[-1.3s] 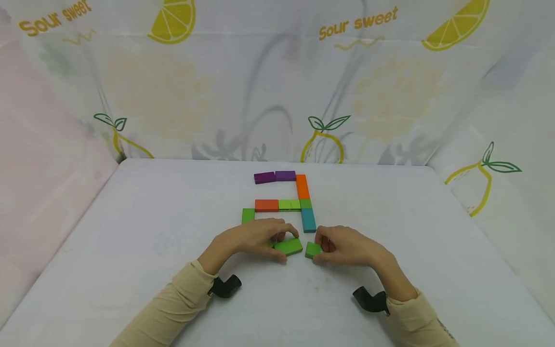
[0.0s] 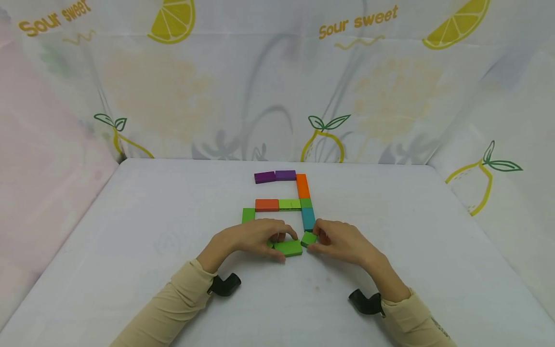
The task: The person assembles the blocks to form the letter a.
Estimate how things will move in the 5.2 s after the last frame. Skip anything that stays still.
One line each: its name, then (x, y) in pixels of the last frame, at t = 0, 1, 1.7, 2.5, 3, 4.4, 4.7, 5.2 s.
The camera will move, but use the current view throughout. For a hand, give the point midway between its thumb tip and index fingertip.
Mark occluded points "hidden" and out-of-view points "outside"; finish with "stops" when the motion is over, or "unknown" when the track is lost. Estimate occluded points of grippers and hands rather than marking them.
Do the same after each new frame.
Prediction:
light blue block: hidden hidden hidden (370, 260) (368, 257) (361, 254) (357, 252) (349, 248)
left hand: (286, 253) (285, 252) (266, 248) (256, 246) (256, 231) (241, 221) stops
right hand: (308, 246) (307, 244) (315, 239) (342, 254) (352, 259) (349, 252) (346, 250) (341, 248)

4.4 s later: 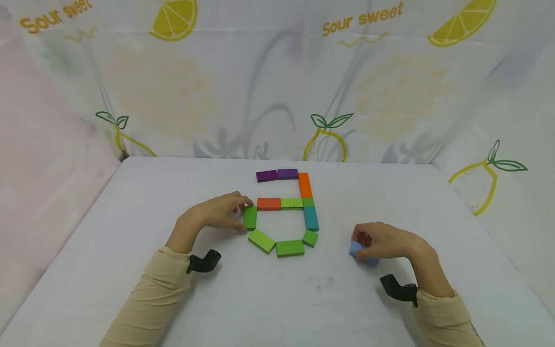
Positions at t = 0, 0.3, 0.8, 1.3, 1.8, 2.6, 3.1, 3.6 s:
light blue block: (363, 254) (360, 252) (352, 248) (349, 245) (344, 245) (331, 245) (327, 243) hidden
right hand: (352, 252) (348, 250) (344, 248) (341, 246) (334, 245) (322, 247) (317, 247) unknown

